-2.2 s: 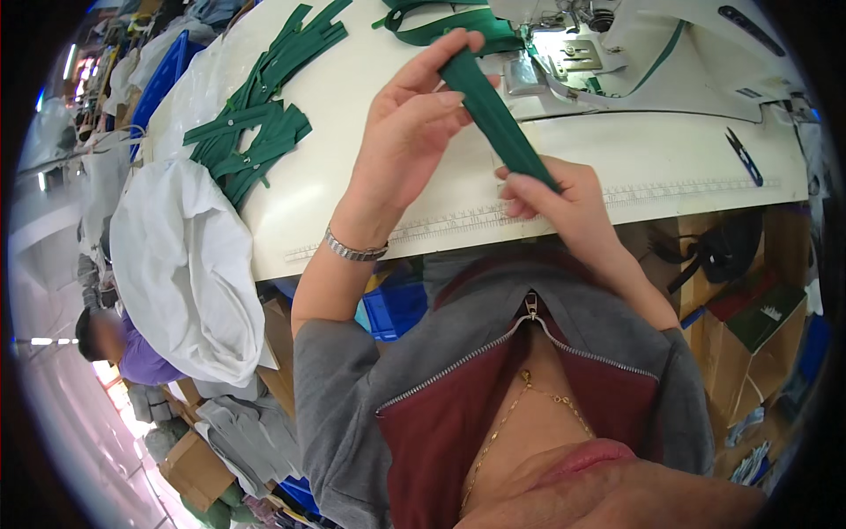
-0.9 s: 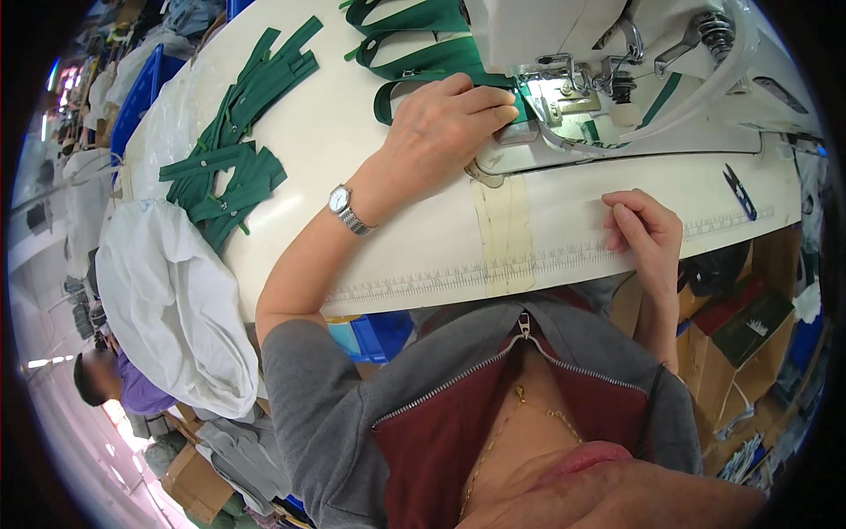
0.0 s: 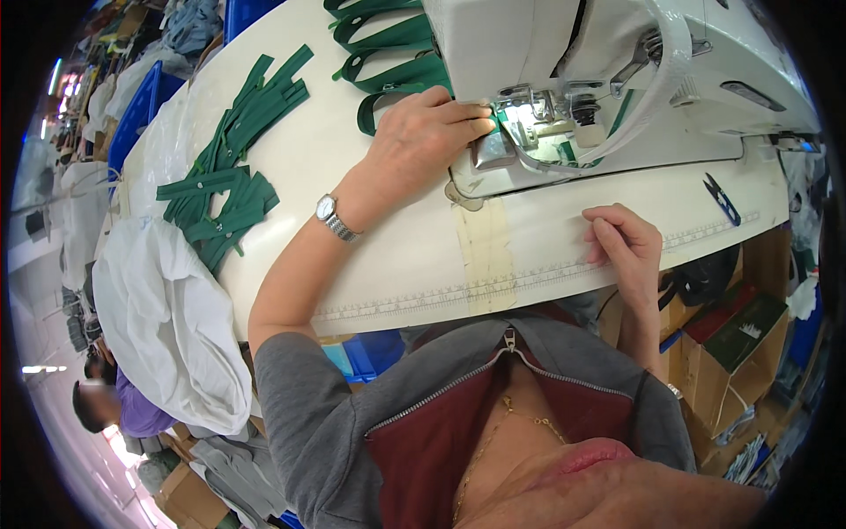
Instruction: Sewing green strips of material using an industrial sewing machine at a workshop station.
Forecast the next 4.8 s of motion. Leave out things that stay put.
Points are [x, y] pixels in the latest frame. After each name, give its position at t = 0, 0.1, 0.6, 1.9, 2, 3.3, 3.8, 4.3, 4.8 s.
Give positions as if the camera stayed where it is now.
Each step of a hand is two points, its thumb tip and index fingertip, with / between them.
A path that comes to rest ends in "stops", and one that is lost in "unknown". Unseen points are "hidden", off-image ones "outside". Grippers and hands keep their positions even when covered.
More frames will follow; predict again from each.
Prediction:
green zipper strip: [368, 111] [367, 109] [354, 96] stops
green zipper strip: hidden hidden hidden [274, 189] [318, 178] [354, 168] stops
left hand: [465, 139]/[483, 126] [462, 137]/[480, 123] [388, 131]/[393, 125] [360, 128]/[361, 117] [419, 151]/[430, 140] [468, 150]/[488, 136] stops
right hand: [597, 224]/[585, 217] [596, 225]/[584, 218] [603, 216]/[591, 207] [587, 203]/[577, 196] [582, 203]/[570, 194] [586, 222]/[575, 210] unknown

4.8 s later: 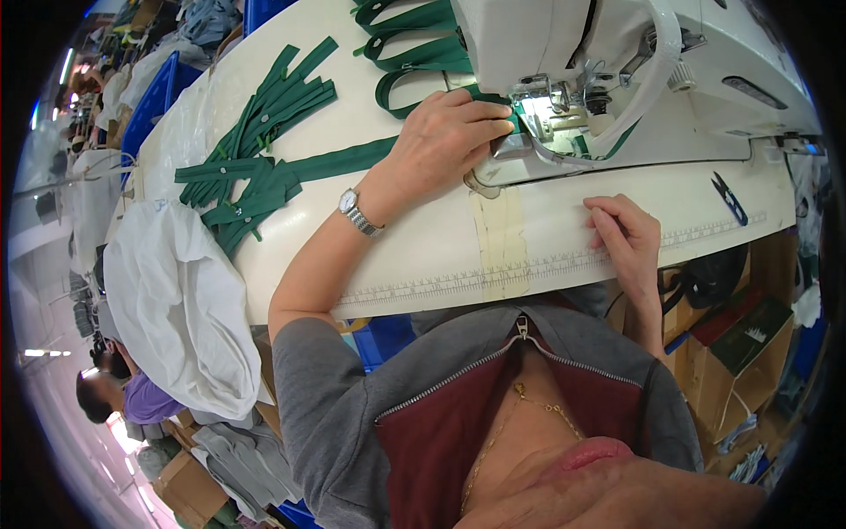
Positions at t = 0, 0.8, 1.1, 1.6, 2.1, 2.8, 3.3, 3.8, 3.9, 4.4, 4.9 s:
green zipper strip: [373, 155] [354, 147] [347, 154] [435, 130] [396, 148] [406, 156] [415, 156] [398, 139] [395, 136] [393, 121] [394, 120]
left hand: [486, 142]/[503, 128] [449, 112]/[465, 94] [377, 151]/[378, 110] [457, 175]/[455, 113] [488, 208]/[505, 193] [498, 210]/[518, 198] [511, 209]/[533, 199] [461, 166]/[484, 154] [466, 160]/[489, 147] [482, 144]/[504, 133] [486, 143]/[507, 132]
right hand: [599, 214]/[587, 203] [608, 207]/[598, 200] [541, 214]/[533, 190] [536, 212]/[514, 211] [534, 188]/[521, 215] [548, 186]/[527, 213] [554, 189]/[532, 214] [584, 219]/[571, 214] [599, 220]/[589, 212] [601, 215]/[594, 206] [601, 216]/[595, 206]

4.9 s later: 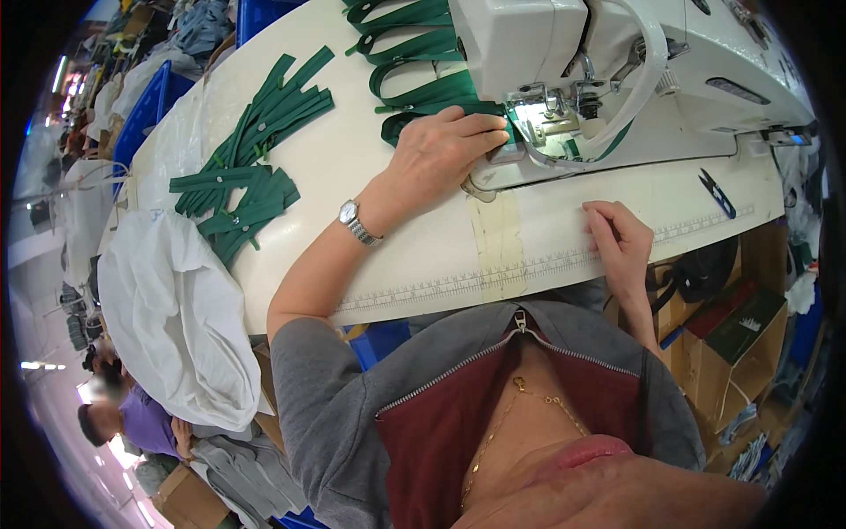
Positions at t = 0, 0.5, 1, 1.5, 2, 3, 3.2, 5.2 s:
green zipper strip: [391, 128] [390, 125] [388, 111] [410, 90] [404, 92] [401, 113] stops
white woven sack: [177, 317] [177, 317] [177, 317] [177, 317] [177, 317] [195, 364] [221, 471] [393, 380]
left hand: [480, 149]/[499, 138] [481, 147]/[498, 135] [477, 133]/[494, 121] [497, 118]/[509, 107] [490, 111]/[502, 103] [167, 460]/[160, 463] outside [346, 388]/[348, 380]
right hand: [593, 216]/[587, 206] [593, 215]/[587, 207] [595, 217]/[589, 208] [616, 196]/[607, 186] [604, 187]/[596, 176] [598, 181]/[589, 170] [584, 178]/[575, 164] [434, 324]/[427, 317]

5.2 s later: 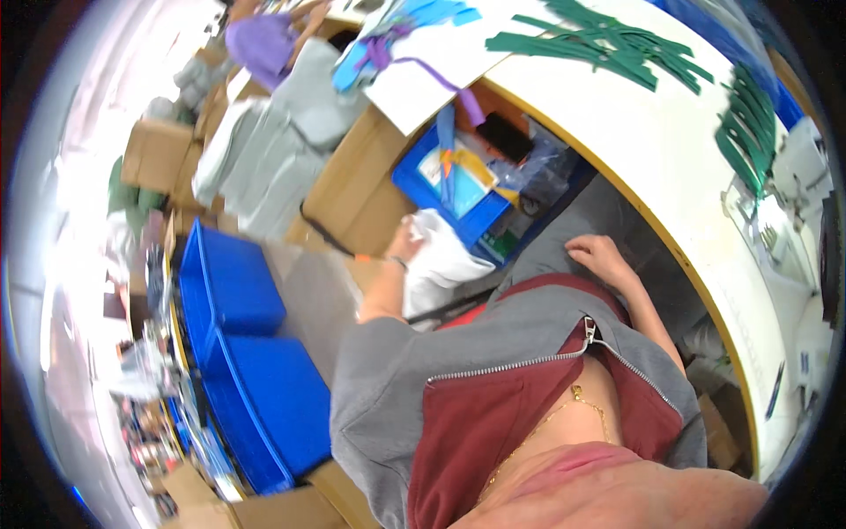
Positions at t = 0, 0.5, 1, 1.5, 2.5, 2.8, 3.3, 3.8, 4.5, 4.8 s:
green zipper strip: hidden hidden hidden hidden hidden hidden [645, 51] [680, 130] [689, 141] [693, 138]
white woven sack: [439, 264] [454, 273] [462, 272] hidden hidden hidden hidden hidden hidden hidden
pile of green zipper strips: [604, 44] [604, 44] [604, 44] [616, 42] [621, 59] [618, 55] [614, 49] stops
left hand: [407, 223]/[413, 223] [439, 245]/[440, 250] [467, 268]/[463, 268] [606, 43]/[620, 42] [620, 58]/[632, 51] [641, 69]/[655, 64] [651, 55]/[653, 55] [731, 194]/[733, 195] [727, 204]/[746, 207] [729, 200]/[742, 210]
right hand: [574, 254]/[571, 246] [595, 269]/[590, 264] [633, 288]/[630, 273] [709, 280]/[706, 272] [695, 284]/[701, 276] [697, 283]/[704, 273] [692, 274]/[701, 267] [699, 267]/[704, 262] [747, 236]/[752, 226] [746, 310]/[751, 304]

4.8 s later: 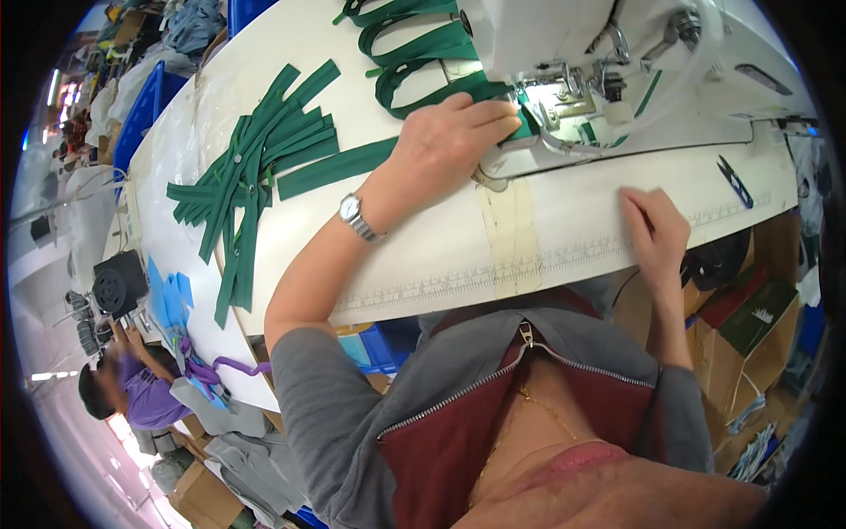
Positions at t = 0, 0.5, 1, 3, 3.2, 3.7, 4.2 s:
green zipper strip: [377, 156] [369, 162] [369, 159] [363, 151] [354, 148] [399, 112] [441, 117]
left hand: [484, 135]/[509, 122] [489, 138]/[502, 125] [488, 131]/[504, 117] [479, 116]/[503, 105] [457, 109]/[484, 94] [410, 127]/[427, 87] [402, 69]/[391, 39]

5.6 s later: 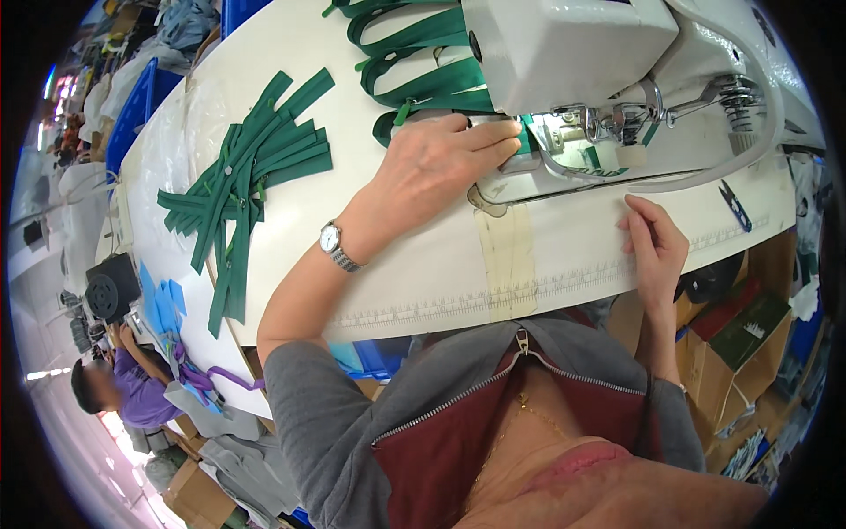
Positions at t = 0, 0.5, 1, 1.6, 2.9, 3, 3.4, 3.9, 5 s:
green zipper strip: [385, 127] [383, 122] [384, 115] [379, 109] stops
green zipper strip: hidden hidden hidden hidden [370, 172] [370, 170] [371, 167] [323, 183] [398, 144]
left hand: [474, 159]/[511, 141] [476, 151]/[510, 136] [482, 142]/[507, 130] [378, 143]/[378, 132] [500, 138]/[500, 127] [501, 136]/[502, 124] [499, 131]/[501, 121] [472, 113]/[471, 88] [495, 202]/[512, 190]
right hand: [634, 218]/[628, 199] [634, 217]/[628, 200] [634, 216]/[628, 198] [642, 215]/[635, 195] [634, 212]/[627, 193] [633, 212]/[626, 193] [633, 211]/[626, 195] [634, 214]/[627, 197] [551, 211]/[548, 158]

